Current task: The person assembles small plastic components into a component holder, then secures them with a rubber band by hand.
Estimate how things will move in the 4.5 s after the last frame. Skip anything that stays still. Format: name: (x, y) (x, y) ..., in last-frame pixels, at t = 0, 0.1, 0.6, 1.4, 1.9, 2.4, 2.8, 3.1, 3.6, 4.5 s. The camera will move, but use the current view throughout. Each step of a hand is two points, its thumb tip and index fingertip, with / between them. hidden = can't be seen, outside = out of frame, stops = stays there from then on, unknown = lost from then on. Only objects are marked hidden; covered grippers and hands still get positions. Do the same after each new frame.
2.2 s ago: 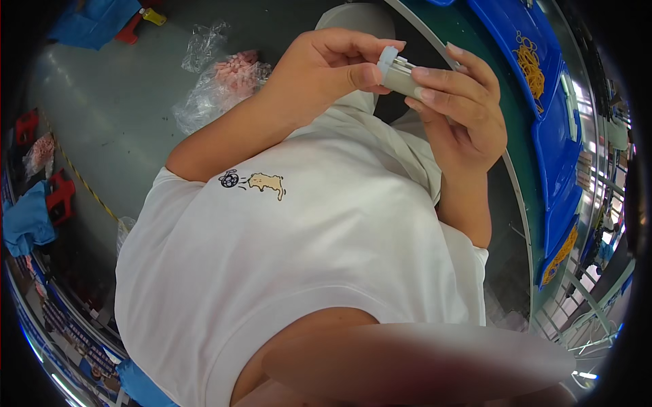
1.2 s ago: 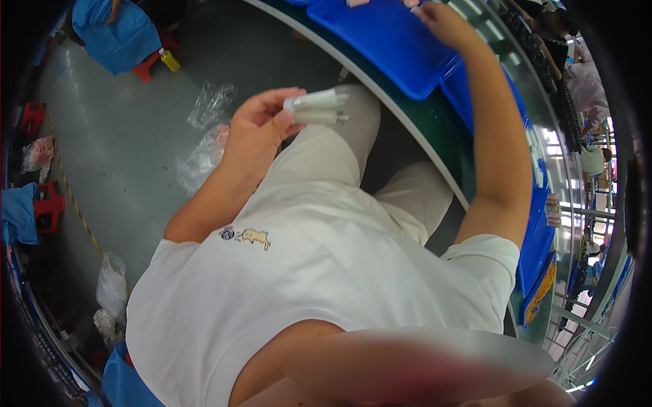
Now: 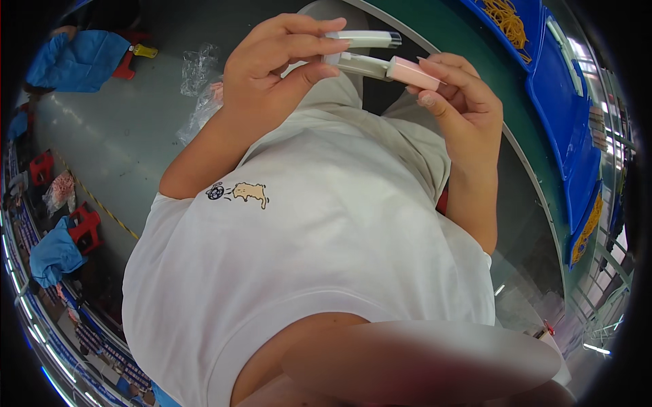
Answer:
component holder with white and gray tubes: (357, 53) (367, 61) (377, 73) (392, 84) (395, 80) (387, 71) (379, 95) (386, 98) (391, 87) (350, 65)
pink plastic tube: (414, 74) (420, 74) (414, 88) (403, 91) (402, 87) (376, 81) (354, 101) (358, 100) (375, 86) (341, 61)
left hand: (336, 71)/(346, 44) (337, 77)/(351, 53) (353, 87)/(366, 62) (370, 97)/(387, 74) (363, 94)/(380, 55) (344, 73)/(367, 38) (339, 82)/(371, 52) (342, 80)/(371, 55) (342, 72)/(372, 45) (317, 55)/(339, 43)
right hand: (424, 89)/(425, 61) (425, 98)/(428, 67) (421, 104)/(429, 82) (404, 101)/(414, 82) (405, 103)/(419, 87) (409, 141)/(467, 88) (429, 109)/(433, 63) (412, 114)/(417, 72) (387, 133)/(416, 101) (523, 33)/(522, 29)

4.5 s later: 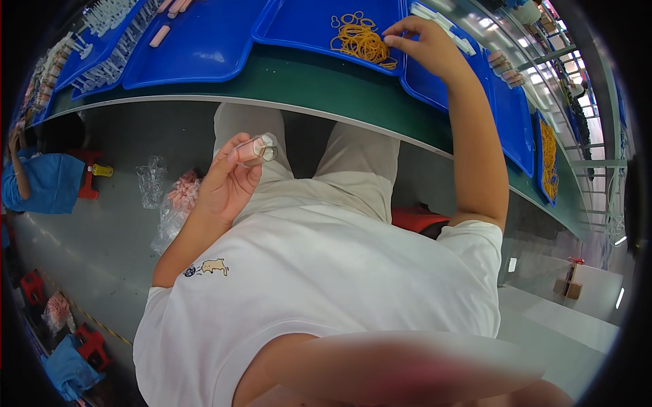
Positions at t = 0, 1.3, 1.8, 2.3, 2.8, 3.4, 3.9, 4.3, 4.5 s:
component holder with white and gray tubes: (259, 150) (250, 134) (237, 100) (273, 122) (302, 149) (402, 138) (524, 93) (521, 84) (515, 83)
pink plastic tube: (251, 150) (245, 133) (230, 95) (264, 121) (302, 155) (403, 144) (527, 92) stops
yellow rubber band: hidden (399, 11) (266, 118) (304, 116) (312, 148) (410, 137) hidden hidden hidden
left hand: (231, 153)/(245, 134) (219, 141)/(234, 121) (208, 110)/(233, 90) (237, 123)/(260, 103) (285, 158)/(294, 142) (379, 165)/(389, 126) (271, 153)/(279, 138) (239, 145)/(244, 130) (224, 141)/(228, 127)
right hand: (390, 39)/(389, 35) (413, 5)/outside (298, 132)/(295, 110) (319, 144)/(339, 72) (307, 161)/(324, 108) (409, 150)/(422, 125) (520, 93)/(526, 85) (512, 82)/(517, 79) (513, 83)/(524, 75)

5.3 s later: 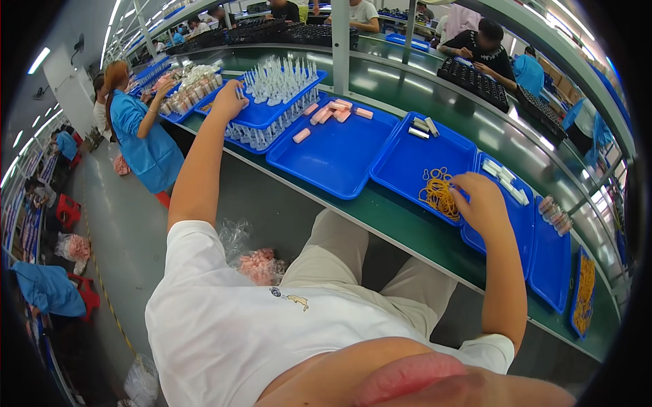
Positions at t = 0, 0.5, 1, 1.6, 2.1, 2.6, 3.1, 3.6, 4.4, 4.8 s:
white three-pronged component holder: (240, 96) (255, 113) (393, 220) (394, 219) (391, 222) (391, 234) (394, 242) (392, 251) (382, 245) (338, 217)
white plastic tube: (523, 197) hidden hidden (509, 185) (436, 244) (421, 255) (419, 255) (405, 257) (391, 253) (347, 228)
left hand: (247, 102)/(241, 88) (249, 109)/(253, 97) (392, 226)/(395, 194) (382, 225)/(387, 205) (381, 239)/(383, 206) (382, 249)/(389, 225) (383, 249)/(390, 233) (376, 236)/(390, 245) (367, 238)/(384, 238) (324, 223)/(333, 205)
right hand: (456, 193)/(456, 185) (474, 169)/(474, 163) (515, 187)/(516, 176) (510, 189)/(508, 174) (437, 252)/(439, 238) (420, 260)/(421, 244) (421, 265)/(434, 248) (404, 273)/(419, 254) (396, 270)/(409, 249) (463, 127)/(462, 118)

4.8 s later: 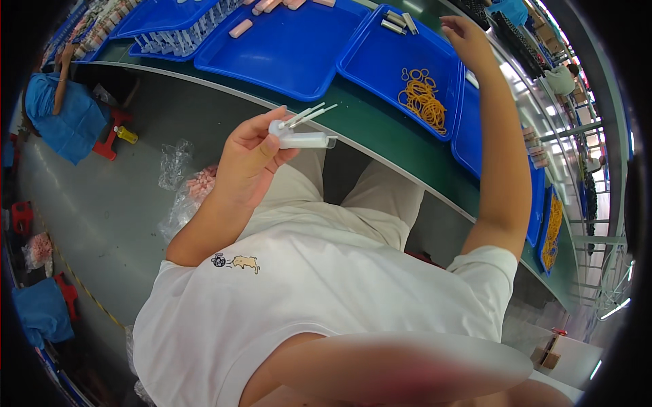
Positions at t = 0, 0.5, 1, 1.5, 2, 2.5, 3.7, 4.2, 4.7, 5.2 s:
white three-pronged component holder: (291, 126) (280, 120) (318, 143) (326, 154) (330, 163) (335, 168) (299, 148) (217, 139) (234, 136) (291, 145)
white plastic tube: (307, 140) (298, 133) (334, 161) (340, 166) (342, 173) (347, 179) (311, 144) (228, 125) (245, 119) (306, 129)
gray plastic tube: (411, 23) (428, 22) (387, 153) (382, 164) (374, 170) (376, 171) (311, 156) (236, 142) (259, 146) (313, 159)
pink plastic tube: (240, 28) hidden hidden hidden hidden hidden hidden (242, 31) (259, 120) (346, 155)
left hand: (274, 137)/(282, 111) (270, 137)/(266, 103) (309, 162)/(313, 125) (318, 168)/(327, 140) (322, 178)/(330, 148) (327, 182)/(339, 152) (277, 153)/(296, 127) (201, 149)/(207, 128) (232, 153)/(223, 120) (284, 160)/(288, 128)
right hand: (444, 28)/(442, 19) (441, 27)/(443, 20) (397, 168)/(401, 140) (387, 181)/(399, 156) (378, 186)/(388, 161) (378, 186)/(388, 165) (330, 170)/(323, 155) (260, 28)/(256, 27) (307, 117)/(291, 98) (356, 165)/(362, 140)

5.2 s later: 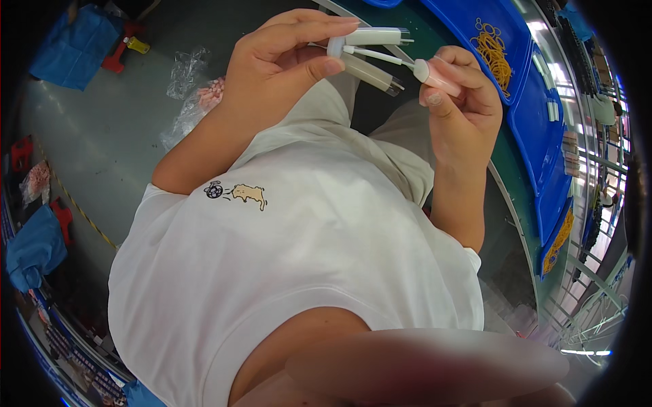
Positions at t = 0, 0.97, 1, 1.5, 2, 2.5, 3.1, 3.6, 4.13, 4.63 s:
white three-pronged component holder: (351, 50) (381, 83) (380, 84) (385, 90) (366, 73) (369, 85) (382, 98) (375, 95) (387, 99) (353, 79)
white plastic tube: (375, 37) (411, 72) (411, 72) (413, 76) (412, 80) (399, 91) (400, 109) (400, 106) (410, 110) (372, 78)
gray plastic tube: (371, 74) (393, 102) (393, 101) (385, 102) (377, 103) (357, 104) (373, 124) (361, 114) (374, 115) (350, 86)
pink plastic tube: (437, 78) (433, 102) (430, 103) (400, 98) (384, 71) (373, 65) (394, 93) (382, 78) (394, 89) (353, 71)
left hand: (337, 66)/(353, 29) (366, 97)/(391, 73) (368, 97)/(394, 75) (368, 103)/(390, 77) (361, 70)/(379, 48) (347, 65)/(382, 61) (361, 80)/(392, 81) (357, 71)/(390, 76) (354, 70)/(391, 74) (327, 73)/(345, 60)
right hand: (422, 97)/(438, 72) (426, 117)/(441, 103) (426, 119)/(441, 105) (401, 112)/(413, 98) (435, 133)/(463, 110) (405, 116)/(435, 84) (416, 109)/(420, 83) (416, 131)/(439, 84) (403, 131)/(429, 97) (489, 90)/(499, 76)

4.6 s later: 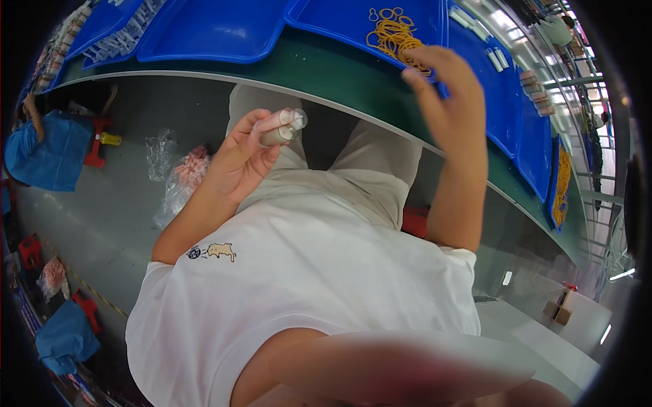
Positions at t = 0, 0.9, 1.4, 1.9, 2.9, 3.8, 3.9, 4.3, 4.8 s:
white three-pronged component holder: (277, 127) (276, 123) (277, 116) (284, 124) (290, 129) (390, 89) (391, 88) (457, 90) (534, 105)
white plastic tube: (294, 119) (295, 115) (297, 109) (300, 121) (306, 120) (400, 85) (401, 84) (460, 92) (536, 107)
gray plastic tube: (277, 135) (277, 130) (279, 124) (281, 133) (304, 141) (387, 97) (386, 97) (457, 94) (533, 107)
pink plastic tube: (275, 120) (275, 115) (274, 107) (282, 114) (298, 128) (392, 78) (392, 78) (458, 84) (537, 101)
yellow rubber band: hidden (443, 16) (450, 29) (452, 67) (337, 135) (388, 95) (387, 93) (459, 90) hidden
left hand: (252, 132)/(265, 112) (250, 130)/(261, 109) (250, 124)/(263, 102) (250, 132)/(271, 111) (271, 135)/(280, 109) (383, 85)/(395, 66) (383, 82)/(392, 69) (359, 97)/(369, 68) (242, 97)/(247, 90)
right hand: (407, 78)/(412, 56) (467, 19)/(455, 17) (480, 37)/(465, 25) (458, 80)/(454, 56) (335, 156)/(364, 80) (398, 96)/(409, 72) (397, 97)/(408, 72) (467, 100)/(490, 76) (540, 106)/(546, 104)

